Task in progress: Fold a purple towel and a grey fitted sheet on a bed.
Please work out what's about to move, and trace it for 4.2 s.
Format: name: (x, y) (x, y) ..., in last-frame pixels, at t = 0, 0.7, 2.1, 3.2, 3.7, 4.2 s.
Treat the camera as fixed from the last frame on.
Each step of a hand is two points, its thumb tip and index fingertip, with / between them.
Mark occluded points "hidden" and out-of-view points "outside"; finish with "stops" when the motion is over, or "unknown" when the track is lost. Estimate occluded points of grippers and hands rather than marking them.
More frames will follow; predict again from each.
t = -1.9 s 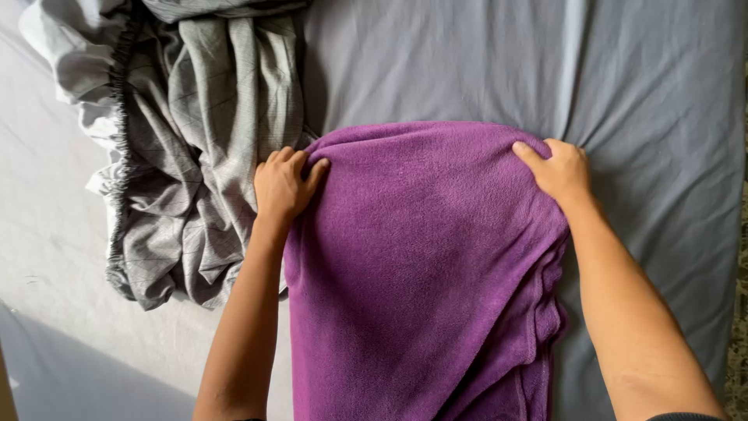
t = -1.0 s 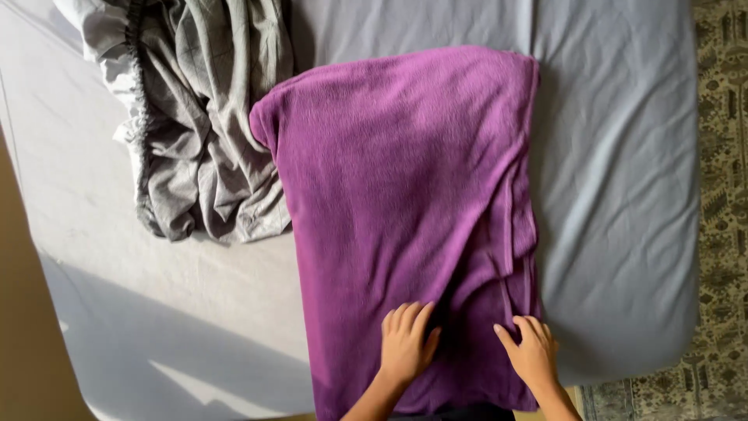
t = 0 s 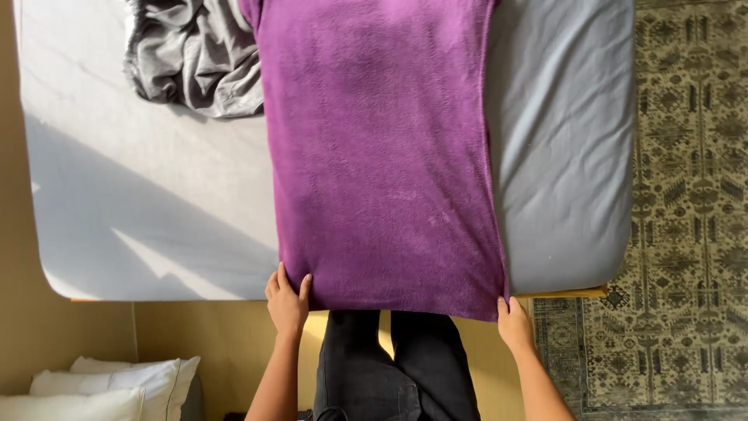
purple towel: (380, 140) (395, 136) (392, 161) (387, 152) (391, 116) (383, 112)
left hand: (310, 275)/(279, 261) (335, 256)/(294, 256) (302, 316)/(305, 304) (302, 224)/(292, 227) (258, 183)/(265, 171) (266, 171)/(278, 176)
right hand: (500, 297)/(504, 305) (474, 247)/(517, 252) (487, 307)/(499, 296) (466, 237)/(472, 237) (543, 192)/(552, 159) (526, 175)/(522, 168)

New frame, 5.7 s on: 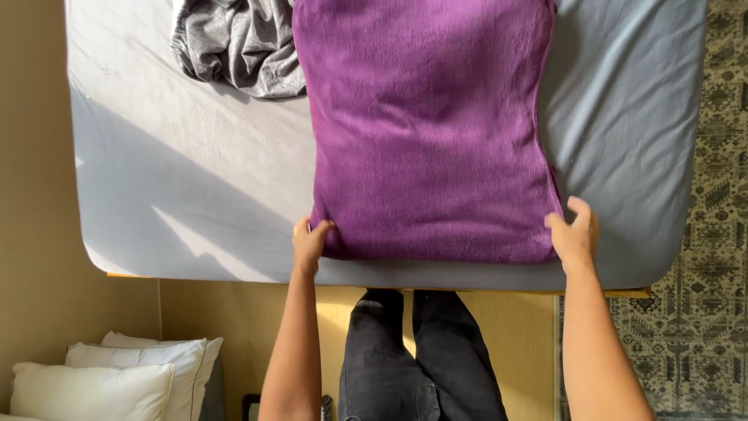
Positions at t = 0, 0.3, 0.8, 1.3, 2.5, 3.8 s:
purple towel: (428, 129) (432, 137) (430, 147) (431, 159) (431, 156) (431, 181)
left hand: (334, 227)/(325, 223) (342, 179)/(327, 182) (333, 188)/(313, 186) (357, 193)/(351, 193) (303, 207)/(303, 199) (340, 167)/(334, 181)
right hand: (548, 218)/(574, 201) (530, 176)/(541, 174) (541, 199)/(563, 196) (507, 199)/(523, 208) (551, 235)/(556, 222) (533, 182)/(531, 198)

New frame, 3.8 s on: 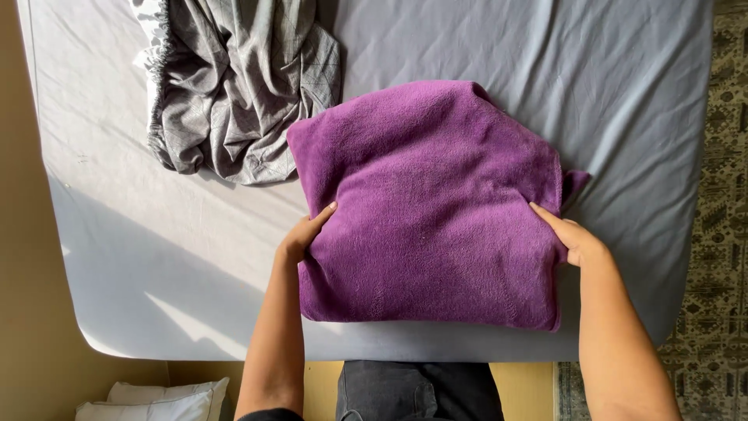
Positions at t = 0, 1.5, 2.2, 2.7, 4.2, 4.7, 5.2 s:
purple towel: (432, 208) (430, 277) (425, 296) (437, 289) (444, 299) (446, 351) (452, 359)
left hand: (336, 203)/(330, 211) (372, 243)/(360, 211) (358, 259)/(349, 233) (345, 211)/(336, 212) (392, 266)/(378, 237) (402, 324)/(387, 293) (403, 305)/(393, 306)
right hand: (539, 204)/(537, 218) (488, 232)/(503, 205) (490, 265)/(496, 235) (517, 221)/(524, 215) (486, 245)/(499, 239) (503, 290)/(514, 280) (525, 292)/(538, 309)

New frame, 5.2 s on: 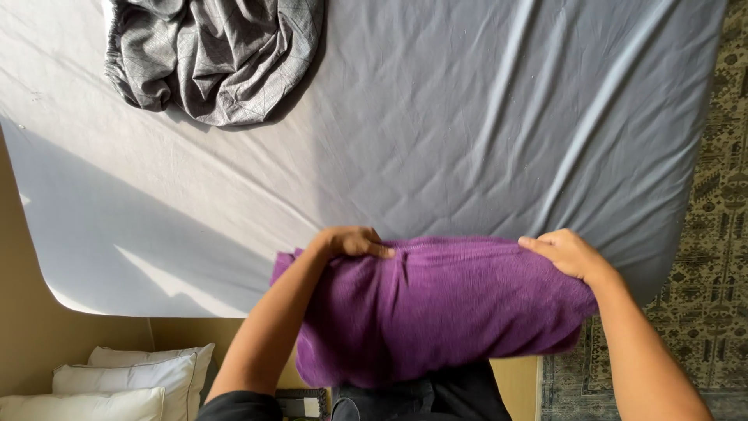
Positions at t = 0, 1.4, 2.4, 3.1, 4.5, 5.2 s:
purple towel: (442, 306) (425, 237) (426, 237) (436, 241) (441, 213) (397, 258)
left hand: (394, 252)/(382, 254) (407, 225)/(389, 194) (355, 215)/(339, 183) (354, 256)/(332, 230) (320, 255)/(329, 240) (311, 286)/(285, 279)
right hand: (521, 241)/(531, 259) (436, 224)/(439, 200) (525, 210)/(552, 188) (523, 267)/(545, 243) (330, 178)/(322, 153) (289, 217)/(307, 199)

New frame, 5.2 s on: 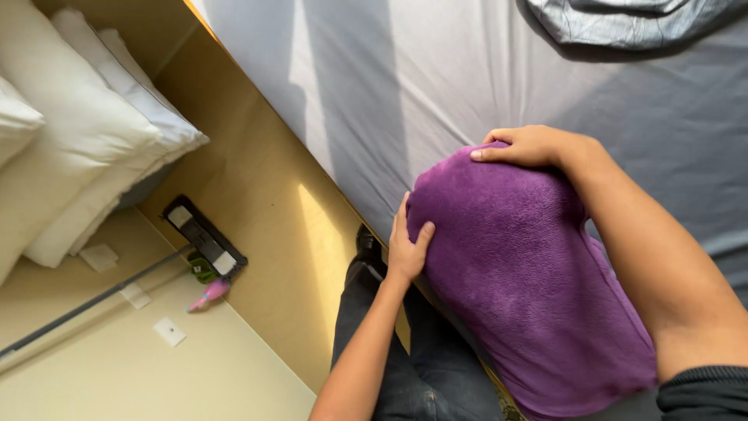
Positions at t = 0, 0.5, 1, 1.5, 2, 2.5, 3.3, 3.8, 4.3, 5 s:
purple towel: (528, 281) (529, 285) (509, 286) (534, 297) (548, 316) (588, 357) (568, 337) (586, 339) (575, 313) (560, 326)
left hand: (429, 229)/(405, 201) (390, 227)/(387, 214) (399, 226)/(404, 218) (473, 201)/(459, 171) (515, 198)/(493, 170) (561, 232)/(551, 212) (556, 253)/(563, 220) (565, 248)/(570, 212) (520, 228)/(504, 192) (532, 229)/(506, 198)
right hand: (478, 164)/(484, 164) (552, 149)/(539, 135) (510, 168)/(496, 168) (527, 244)/(552, 212) (547, 292)/(571, 269) (673, 400)/(694, 402) (668, 376)/(689, 371) outside (662, 400)/(630, 385) (682, 369)/(673, 359)

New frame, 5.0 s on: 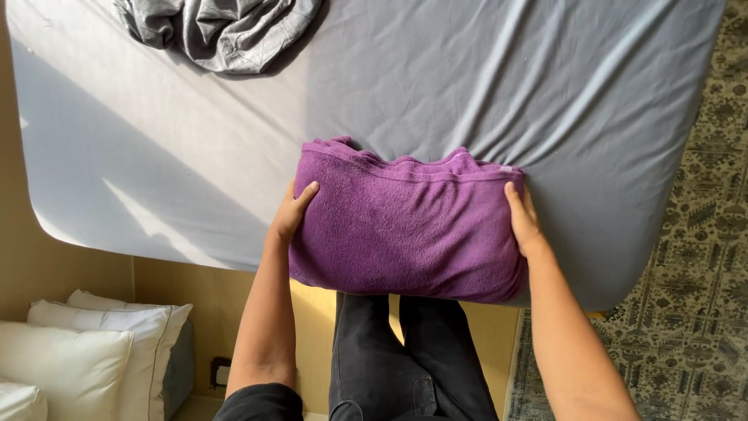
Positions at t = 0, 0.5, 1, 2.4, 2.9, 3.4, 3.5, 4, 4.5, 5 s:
purple towel: (409, 228) (417, 230) (426, 232) (332, 260) outside outside outside outside outside outside
left hand: (314, 183)/(302, 172) (431, 196)/(411, 156) (362, 175)/(335, 154) (241, 361)/(244, 322) outside outside outside outside outside outside
right hand: (509, 183)/(521, 176) (486, 191)/(501, 164) (540, 211)/(564, 204) (446, 206)/(431, 193) (227, 330)/(223, 322) (15, 382)/(37, 361) outside outside outside outside

